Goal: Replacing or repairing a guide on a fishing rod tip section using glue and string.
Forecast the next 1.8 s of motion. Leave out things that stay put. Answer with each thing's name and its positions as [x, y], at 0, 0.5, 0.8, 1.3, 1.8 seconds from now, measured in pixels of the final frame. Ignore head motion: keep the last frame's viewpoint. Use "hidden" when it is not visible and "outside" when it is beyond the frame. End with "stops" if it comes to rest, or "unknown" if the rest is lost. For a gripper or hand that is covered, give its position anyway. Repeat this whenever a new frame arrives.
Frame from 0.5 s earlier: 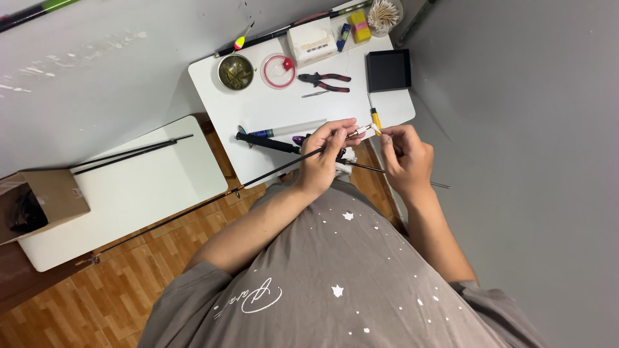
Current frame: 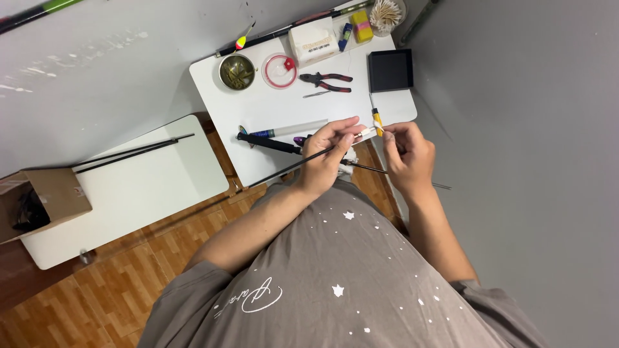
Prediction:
black fishing rod tip section with guides: [239, 190] [235, 191] [235, 190] [231, 174] [230, 170]
cotton swab: [382, 129] [381, 127] [384, 125] [388, 135] [392, 137]

